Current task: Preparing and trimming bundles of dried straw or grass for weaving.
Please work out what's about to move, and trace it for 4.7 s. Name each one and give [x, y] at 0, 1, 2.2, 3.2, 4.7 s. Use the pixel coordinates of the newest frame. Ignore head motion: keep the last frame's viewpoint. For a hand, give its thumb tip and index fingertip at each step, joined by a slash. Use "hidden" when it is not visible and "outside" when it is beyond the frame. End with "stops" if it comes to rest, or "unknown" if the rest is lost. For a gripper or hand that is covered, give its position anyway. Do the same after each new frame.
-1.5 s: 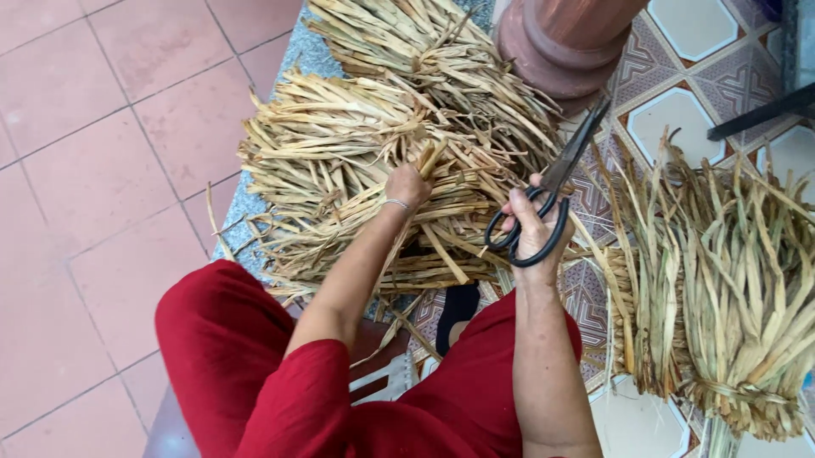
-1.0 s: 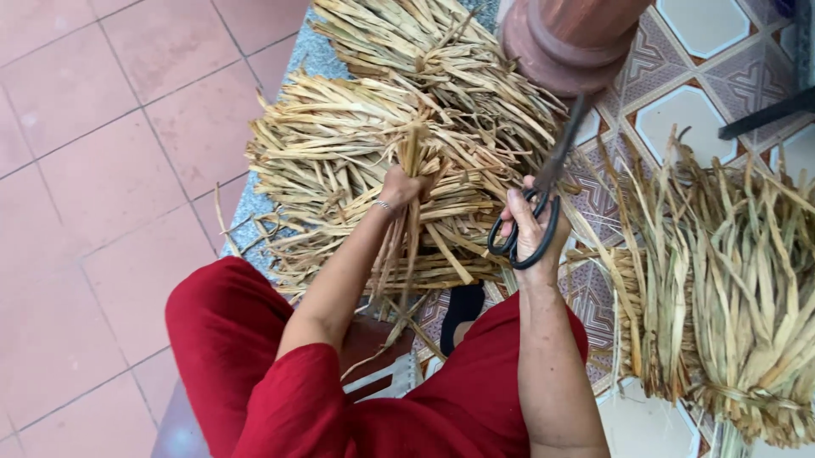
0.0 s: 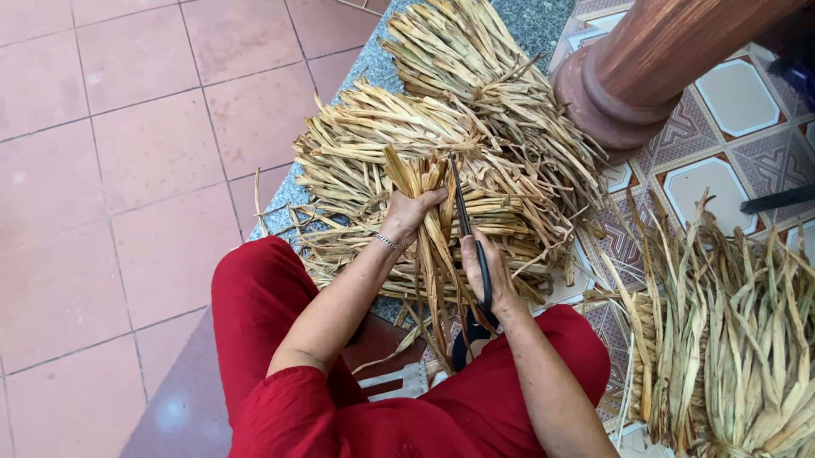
large black-handled scissors: [467, 234] [533, 207] [474, 231] [503, 222] [481, 237]
small bunch of dried straw strips: [427, 224] [402, 237] [416, 241] [403, 227] [426, 244]
left hand: [444, 192]/[439, 179] [418, 223]/[409, 214] [438, 212]/[433, 206] [420, 196]/[399, 174] [442, 219]/[432, 204]
right hand: [468, 237]/[462, 238] [551, 207]/[515, 209] [477, 231]/[469, 248] [509, 220]/[482, 228] [476, 236]/[475, 234]

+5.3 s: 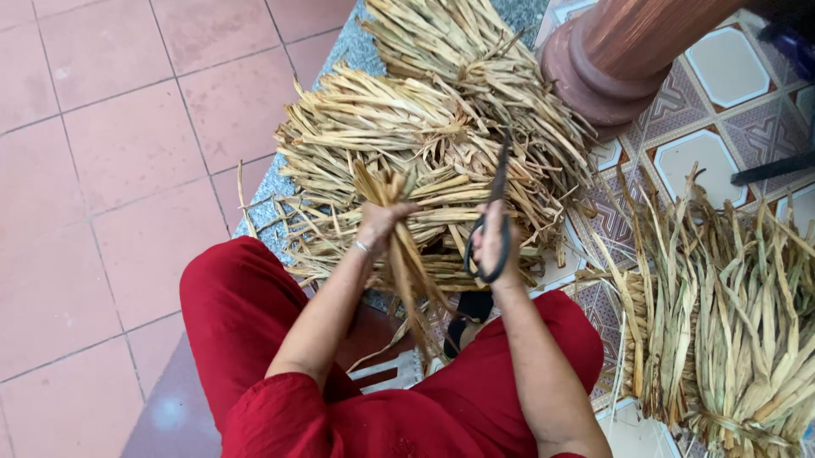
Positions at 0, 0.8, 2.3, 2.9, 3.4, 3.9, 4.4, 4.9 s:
large black-handled scissors: [494, 211] [519, 202] [558, 202] [498, 217] [465, 225] [482, 222] [580, 211] [557, 208]
small bunch of dried straw strips: [397, 233] [411, 209] [435, 206] [423, 211] [416, 231] [416, 230] [441, 209] [433, 206]
left hand: [415, 208]/[397, 184] [428, 190]/[419, 177] [446, 191]/[444, 184] [437, 187]/[426, 175] [433, 205]/[424, 182] [442, 214]/[430, 178] [457, 196]/[451, 187] [454, 186]/[445, 177]
right hand: [498, 206]/[476, 212] [535, 200]/[499, 204] [571, 200]/[540, 200] [508, 215]/[484, 236] [468, 222]/[457, 242] [485, 219]/[470, 227] [611, 212]/[558, 203] [570, 206]/[534, 207]

